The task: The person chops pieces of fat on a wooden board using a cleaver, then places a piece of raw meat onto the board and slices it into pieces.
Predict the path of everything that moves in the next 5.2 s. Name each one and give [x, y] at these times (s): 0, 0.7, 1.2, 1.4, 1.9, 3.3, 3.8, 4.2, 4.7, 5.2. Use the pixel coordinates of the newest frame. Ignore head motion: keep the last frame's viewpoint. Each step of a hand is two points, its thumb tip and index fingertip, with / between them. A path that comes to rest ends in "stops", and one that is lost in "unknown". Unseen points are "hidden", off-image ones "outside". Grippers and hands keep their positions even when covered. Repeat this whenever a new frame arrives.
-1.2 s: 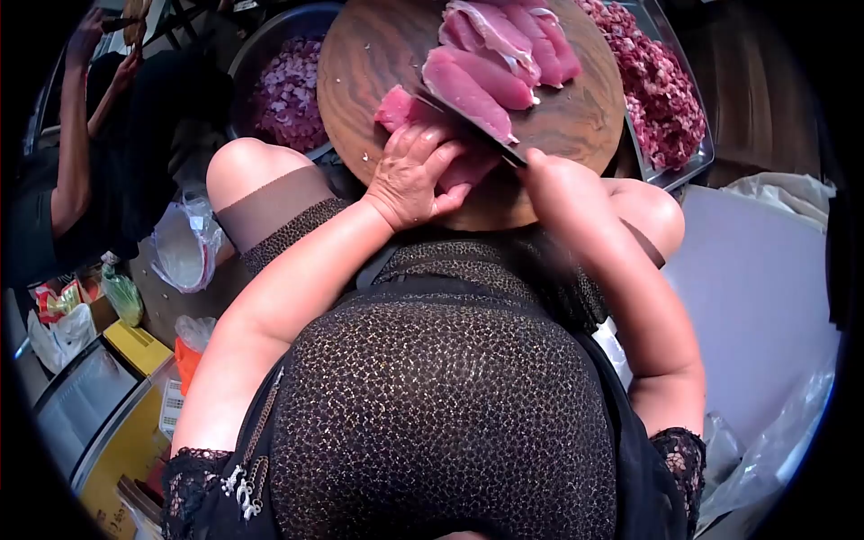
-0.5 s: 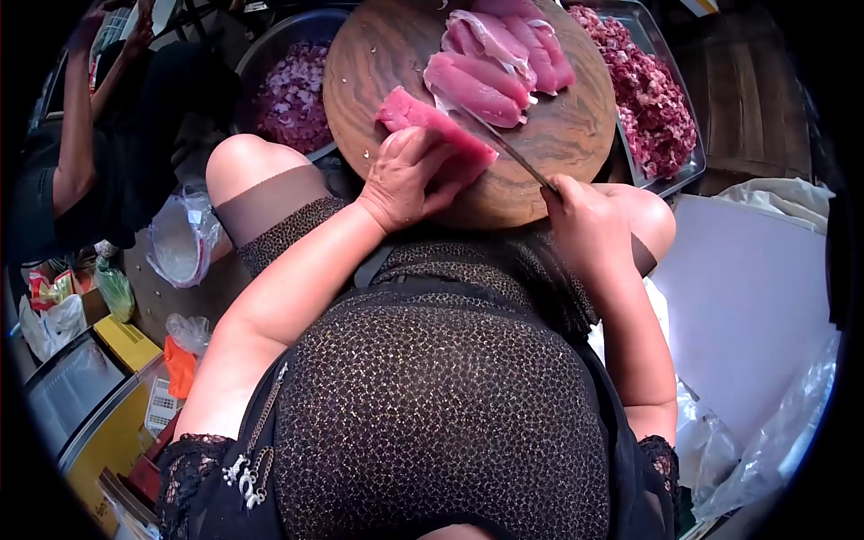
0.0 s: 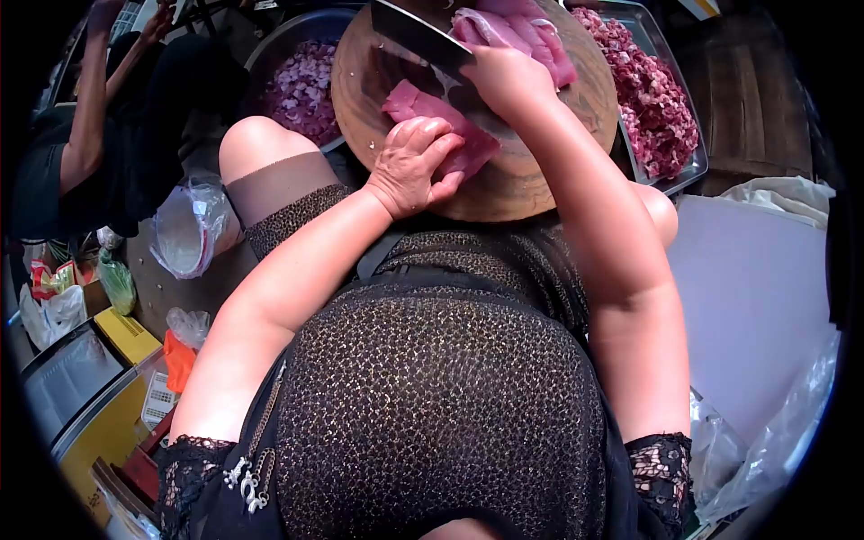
steel cleaver: [421, 40] [533, 115] [474, 145] [469, 144] [442, 120] [421, 88] [486, 102] [471, 147] [440, 126] [374, 45]
right hand: [465, 73]/[473, 59] [574, 172]/[586, 174] [549, 207]/[538, 179] [547, 208]/[537, 180] [519, 164]/[518, 154] [483, 130]/[468, 93] [546, 159]/[554, 163] [543, 194]/[547, 188] [513, 169]/[522, 170] [423, 73]/[434, 72]

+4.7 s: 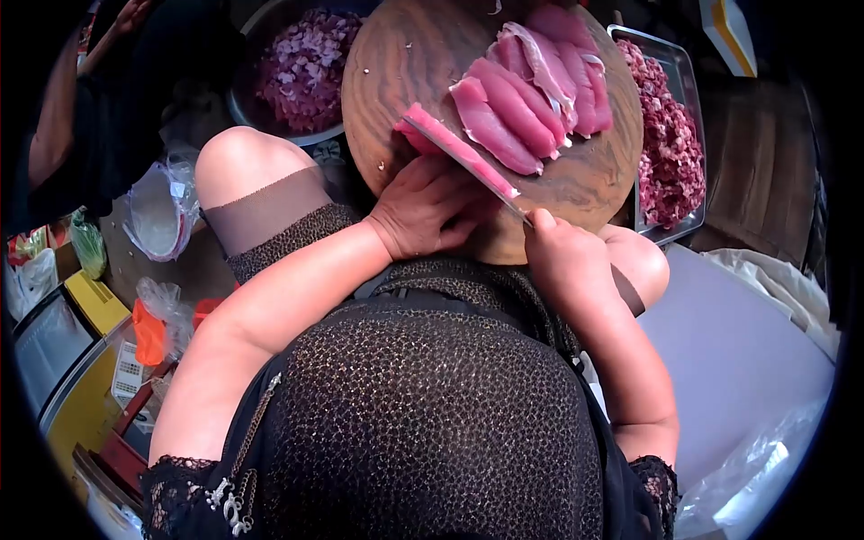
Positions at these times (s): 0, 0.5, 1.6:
steel cleaver: [463, 162] [406, 51] [430, 80]
right hand: [532, 230]/[540, 229] [458, 99]/[469, 98] [481, 136]/[489, 126]

